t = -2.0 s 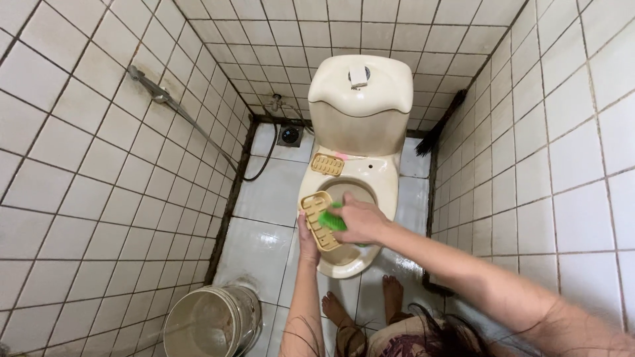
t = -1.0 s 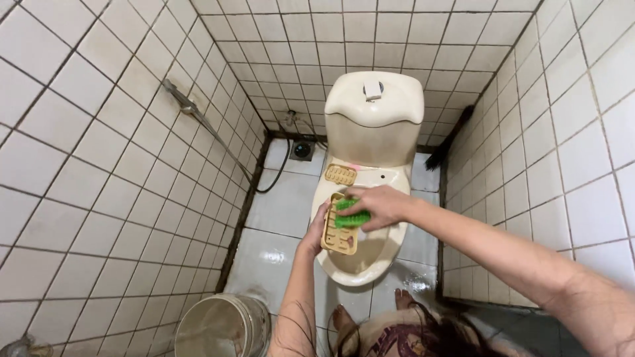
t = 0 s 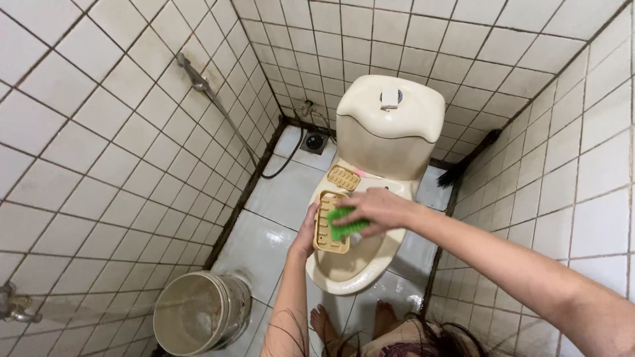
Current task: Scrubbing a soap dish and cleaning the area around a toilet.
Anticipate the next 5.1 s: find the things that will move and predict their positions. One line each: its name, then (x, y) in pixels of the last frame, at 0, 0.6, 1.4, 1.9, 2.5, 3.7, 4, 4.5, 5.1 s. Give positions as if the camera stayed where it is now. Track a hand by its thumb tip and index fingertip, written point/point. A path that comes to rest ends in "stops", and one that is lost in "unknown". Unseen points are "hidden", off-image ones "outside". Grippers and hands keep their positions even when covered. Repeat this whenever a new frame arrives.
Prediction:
yellow slotted soap dish: (331, 222) (341, 221) (305, 249) (286, 245) (313, 232) (338, 176) (349, 155) (340, 169) (322, 187)
green scrub brush: (346, 222) (350, 202) (318, 251) (301, 260) (359, 224) (346, 177) (354, 141) (371, 158) (390, 163)
left hand: (313, 201)/(331, 201) (318, 203)/(341, 204) (287, 231)/(294, 231) (292, 250)/(284, 231) (324, 234)/(318, 221) (323, 177)/(339, 178) (334, 163)/(345, 161) (320, 166)/(330, 167) (321, 184)/(316, 189)
right hand: (367, 234)/(336, 227) (351, 221)/(335, 205) (322, 269)/(315, 237) (292, 249)/(305, 225) (345, 223)/(355, 198) (344, 198)/(344, 165) (353, 164)/(351, 138) (378, 174)/(375, 150) (355, 158)/(352, 145)

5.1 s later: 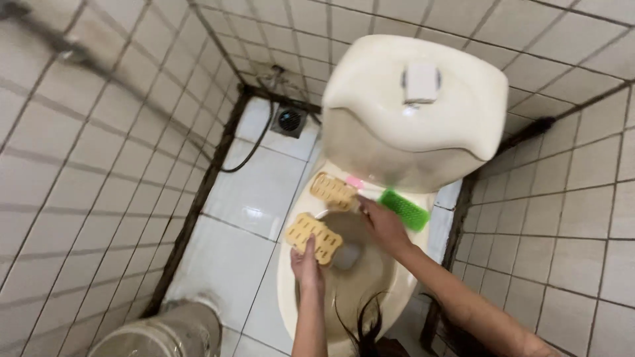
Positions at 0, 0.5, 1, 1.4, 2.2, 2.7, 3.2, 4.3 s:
yellow slotted soap dish: (314, 238) outside outside outside outside outside (232, 335) hidden
translucent pink water dipper: outside outside outside outside outside outside outside (124, 346)
left hand: (312, 237)/(306, 237) outside outside outside outside outside/(208, 350) (217, 340)/(215, 330) (204, 318)/(201, 313)
right hand: (361, 216)/(358, 194) outside outside (194, 347)/(204, 342) outside outside outside (176, 338)/(176, 340)

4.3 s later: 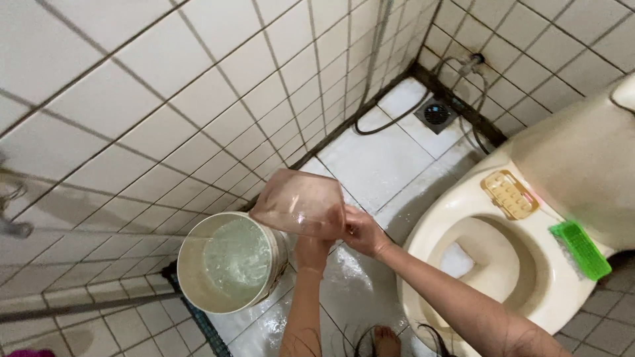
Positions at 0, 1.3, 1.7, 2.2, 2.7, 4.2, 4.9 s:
yellow slotted soap dish: hidden (227, 327) (260, 307) (311, 287) (369, 265) (230, 325) (238, 339)
translucent pink water dipper: (300, 203) (237, 258) (230, 264) (248, 240) (316, 189) (243, 238) (244, 261)
left hand: (336, 231)/(331, 226) (235, 347)/(233, 340) (256, 325)/(261, 318) (312, 266)/(311, 259) (337, 233)/(339, 228) (205, 318)/(222, 307) (217, 333)/(232, 324)
right hand: (333, 227)/(333, 229) (266, 270)/(269, 268) (261, 293)/(271, 288) (283, 278)/(283, 273) (342, 240)/(352, 236) (270, 270)/(269, 262) (270, 271)/(276, 267)

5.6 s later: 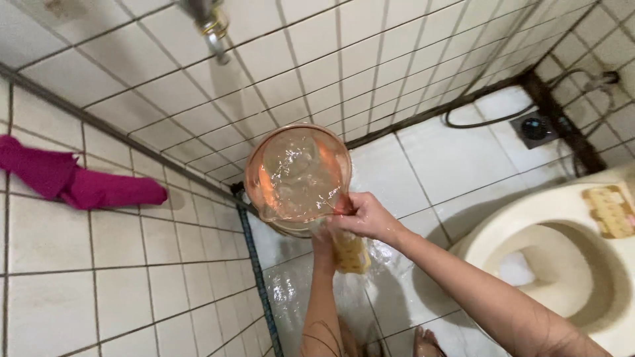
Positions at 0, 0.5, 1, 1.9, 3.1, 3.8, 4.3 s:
yellow slotted soap dish: (350, 252) (372, 233) (404, 217) (417, 198) (331, 249) (272, 270) (295, 253)
translucent pink water dipper: (299, 176) (354, 158) (409, 139) (408, 149) (320, 181) (294, 219) (277, 182)
left hand: (326, 223)/(331, 218) (347, 205)/(373, 200) (381, 193)/(400, 187) (406, 186)/(431, 183) (319, 228)/(311, 240) (256, 262)/(252, 261) (289, 240)/(285, 243)
right hand: (330, 220)/(335, 218) (381, 213)/(390, 212) (418, 207)/(424, 199) (431, 193)/(426, 193) (343, 217)/(347, 213) (314, 227)/(318, 221) (301, 219)/(303, 219)

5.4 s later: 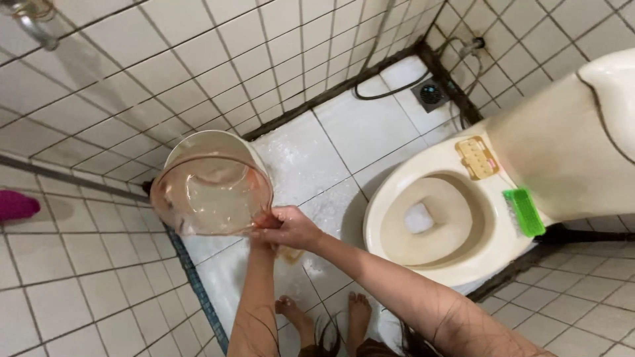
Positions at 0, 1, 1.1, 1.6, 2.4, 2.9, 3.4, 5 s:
yellow slotted soap dish: (289, 253) (258, 245) (251, 248) (213, 248) hidden hidden hidden (235, 247)
translucent pink water dipper: (212, 195) (201, 186) (209, 185) (251, 171) (198, 192) (183, 209) (226, 195) (215, 181)
left hand: (259, 212)/(272, 206) (248, 230)/(242, 223) (243, 237)/(233, 226) (204, 249)/(197, 252) (224, 228)/(212, 223) (244, 221)/(233, 210) (278, 223)/(274, 217) (251, 254)/(234, 252)
right hand: (257, 235)/(258, 230) (245, 219)/(250, 215) (246, 211)/(250, 207) (267, 195)/(267, 189) (238, 224)/(247, 220) (219, 244)/(226, 240) (255, 229)/(260, 224) (253, 210)/(257, 209)

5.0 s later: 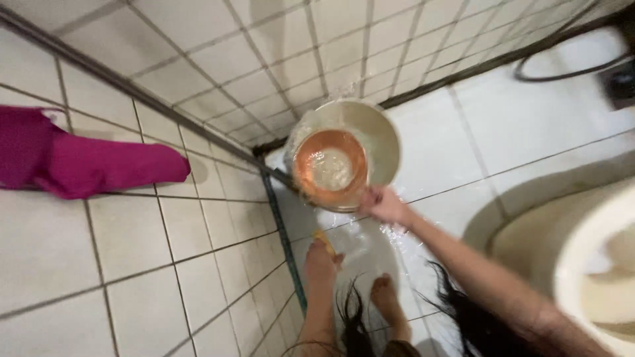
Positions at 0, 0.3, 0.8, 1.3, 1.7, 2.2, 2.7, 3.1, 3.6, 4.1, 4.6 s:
yellow slotted soap dish: (324, 243) hidden hidden hidden outside (571, 272) (314, 262) (358, 283) (540, 115) outside (597, 124)
translucent pink water dipper: (330, 167) (375, 197) outside outside outside outside (404, 225) (340, 192) stops
left hand: (342, 256)/(322, 247) (394, 275)/(382, 266) outside outside outside (558, 273)/(529, 249) (283, 270)/(287, 268) (313, 259)/(322, 254) (379, 150)/(396, 140) (482, 89)/(489, 127) (477, 121)/(476, 116)
right hand: (359, 207)/(364, 208) (409, 264)/(418, 262) outside outside outside outside (383, 262)/(389, 267) (410, 326)/(358, 267) (608, 129)/(570, 131) outside outside

